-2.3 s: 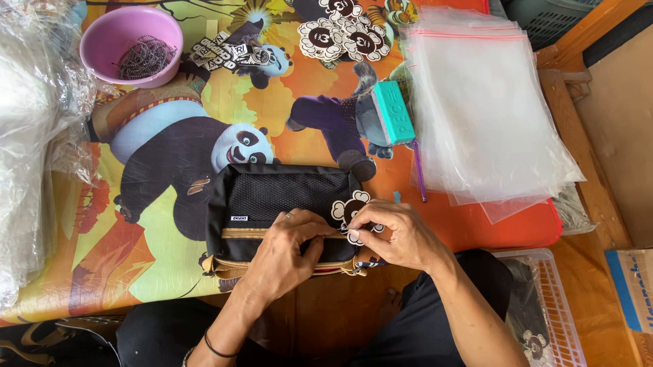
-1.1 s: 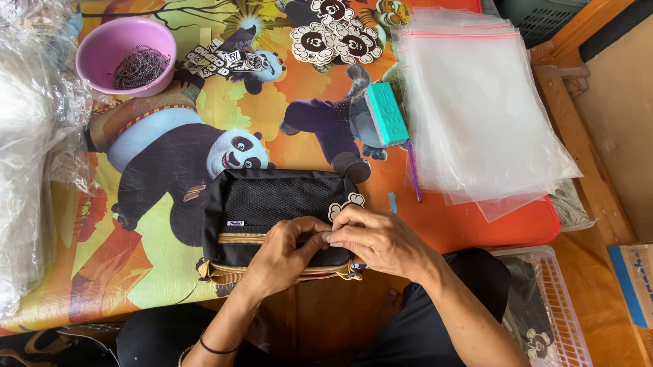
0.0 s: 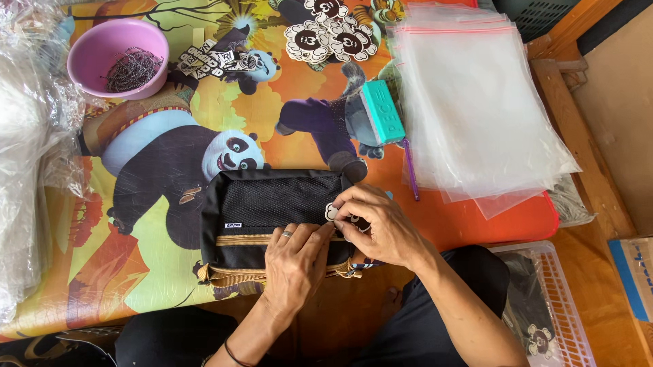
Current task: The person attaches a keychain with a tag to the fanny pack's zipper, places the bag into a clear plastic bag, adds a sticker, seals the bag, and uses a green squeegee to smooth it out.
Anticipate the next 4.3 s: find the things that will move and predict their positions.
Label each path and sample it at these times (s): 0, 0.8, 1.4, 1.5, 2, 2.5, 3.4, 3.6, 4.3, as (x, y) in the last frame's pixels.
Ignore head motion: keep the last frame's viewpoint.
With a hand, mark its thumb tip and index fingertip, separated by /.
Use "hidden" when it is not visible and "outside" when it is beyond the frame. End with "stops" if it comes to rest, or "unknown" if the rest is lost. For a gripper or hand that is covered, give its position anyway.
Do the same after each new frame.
skull-and-crossbones tag: (345, 215) (349, 216) (347, 210) (348, 209) (342, 206) (344, 202) (333, 201) stops
left hand: (328, 232)/(331, 224) (326, 230)/(327, 237) (329, 232)/(330, 235) (329, 233)/(331, 236) (321, 234)/(321, 236) (331, 278)/(319, 240) (325, 255)/(310, 207) (323, 255)/(316, 208) (255, 248)/(228, 206)
right hand: (338, 222)/(341, 223) (342, 229)/(334, 226) (344, 231)/(326, 222) (345, 230)/(331, 220) (361, 229)/(355, 216) (344, 228)/(354, 186) (346, 223)/(350, 207) (347, 230)/(346, 210) (357, 232)/(367, 220)

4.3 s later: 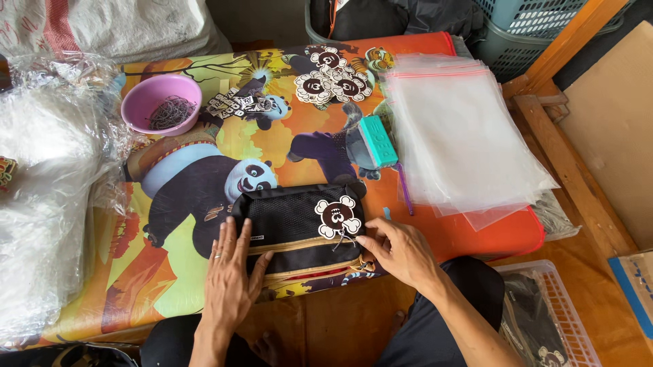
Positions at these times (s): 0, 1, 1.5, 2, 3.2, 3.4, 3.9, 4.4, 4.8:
clear plastic zip bag: (463, 134) (463, 134) (463, 134) (461, 133) (458, 131) (452, 129) (326, 135) (264, 229) (292, 218)
left hand: (269, 256)/(247, 219) (265, 256)/(237, 222) (252, 251)/(222, 240) (248, 250)/(227, 241) (247, 252)/(228, 244) (247, 251)/(206, 231) (306, 195)/(343, 190) (141, 226)/(210, 170) (226, 236)/(219, 207)
right hand: (358, 241)/(367, 232) (365, 239)/(369, 238) (366, 232)/(372, 224) (440, 173)/(442, 165) (468, 164)/(466, 169) (497, 132)/(490, 134) (296, 264)/(296, 255) (382, 206)/(385, 210) (367, 159)/(352, 150)

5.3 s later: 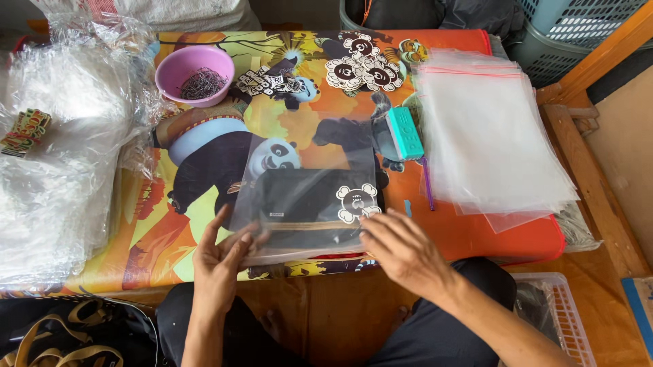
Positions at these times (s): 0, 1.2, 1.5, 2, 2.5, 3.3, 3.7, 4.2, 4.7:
black fanny pack with tan zippers: (316, 215) (318, 212) (317, 216) (318, 223) (322, 245) (325, 249) (330, 244) (332, 244) (366, 273)
skull-and-crossbones tag: (358, 203) (358, 203) (353, 209) (357, 219) (357, 244) (354, 255) (361, 252) (361, 254) (403, 279)
clear plastic zip bag: (309, 189) (318, 170) (319, 167) (317, 164) (321, 169) (332, 170) (339, 168) (341, 165) (338, 162)
left hand: (247, 238)/(229, 206) (282, 251)/(295, 239) (283, 244)/(297, 230) (288, 241)/(293, 231) (298, 240)/(294, 249) (302, 231)/(302, 227) (303, 235)/(304, 240) (305, 232)/(316, 215) (304, 226)/(311, 200)
right hand: (374, 241)/(363, 232) (379, 237)/(396, 200) (379, 260)/(369, 216) (361, 243)/(363, 232) (361, 261)/(355, 248) (354, 266)/(347, 262) (364, 263)/(357, 260) (363, 265)/(358, 260) (404, 291)/(398, 270)

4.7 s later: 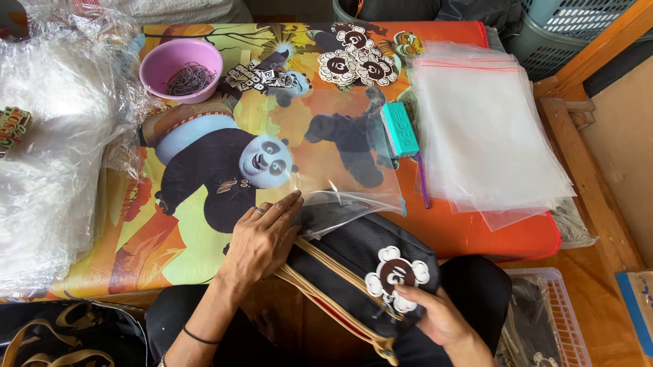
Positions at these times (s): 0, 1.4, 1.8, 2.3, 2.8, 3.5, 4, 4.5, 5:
black fanny pack with tan zippers: (359, 271) (373, 259) (368, 248) (355, 237) (353, 236) (335, 219) (326, 199) (328, 203) (325, 188)
skull-and-crossbones tag: (397, 276) (416, 272) (405, 270) (384, 255) (381, 258) (360, 249) (364, 231) (361, 221) (361, 221)
clear plastic zip bag: (329, 160) (316, 148) (317, 146) (306, 143) (309, 148) stops
left hand: (295, 225)/(302, 198) (277, 227)/(297, 204) (282, 220)/(291, 206) (279, 220)/(288, 206) (288, 227)/(293, 217) (330, 209)/(343, 183) (332, 206)/(347, 185) (319, 265)/(319, 229) (312, 249)/(277, 204)
right hand: (398, 289)/(393, 268) (418, 283)/(409, 266) (404, 280)/(398, 265) (380, 266)/(376, 255) (377, 272)/(375, 263) (352, 260)/(337, 257) (332, 259)/(342, 266) (388, 217)/(399, 183) (389, 194)/(386, 184)

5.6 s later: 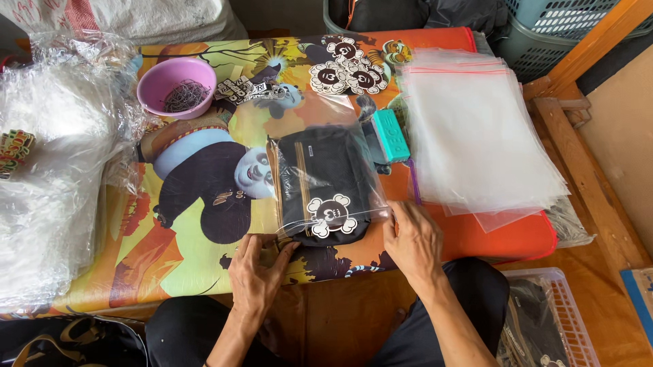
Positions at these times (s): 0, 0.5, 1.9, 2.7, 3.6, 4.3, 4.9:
black fanny pack with tan zippers: (323, 186) (321, 183) (312, 182) (309, 164) (314, 166) stops
skull-and-crossbones tag: (332, 215) (329, 208) (294, 200) (305, 182) stops
clear plastic zip bag: (311, 167) (310, 167) (305, 174) (305, 177) (307, 181) stops
teal green squeegee block: (391, 136) (391, 136) (391, 136) (391, 136) (391, 136) (365, 116) (315, 97)
left hand: (296, 245)/(275, 242) (278, 243)/(264, 240) (263, 259)/(283, 227) (264, 255)/(276, 228) (306, 259)/(297, 220) (309, 237)/(281, 191) (308, 240)/(275, 193)
right hand: (393, 215)/(390, 206) (339, 236)/(336, 231) (342, 249)/(310, 214) (346, 234)/(317, 193) (376, 185)/(383, 166) (369, 135)/(372, 109) (332, 117)/(321, 89)

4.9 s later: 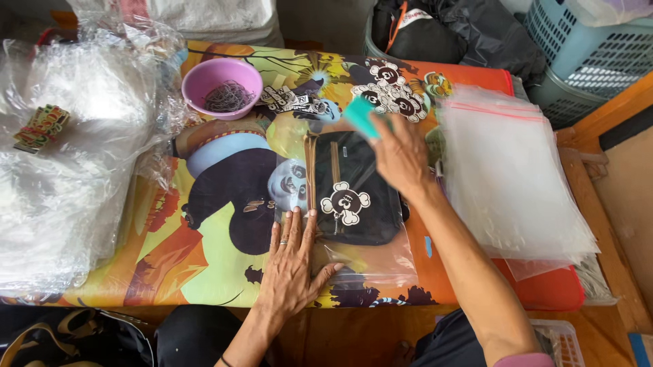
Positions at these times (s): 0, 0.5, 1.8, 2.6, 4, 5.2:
teal green squeegee block: (364, 119) (291, 141) (377, 275) (430, 272) (363, 146) (368, 114)
left hand: (341, 264)/(314, 212) (318, 263)/(290, 217) (293, 285)/(288, 244) (289, 287)/(286, 243) (346, 269)/(331, 219) (343, 271)/(323, 221)
right hand: (377, 141)/(372, 112) (306, 157)/(298, 141) (385, 295)/(380, 270) (435, 298)/(437, 270) (371, 160)/(370, 140) (379, 133)/(378, 112)

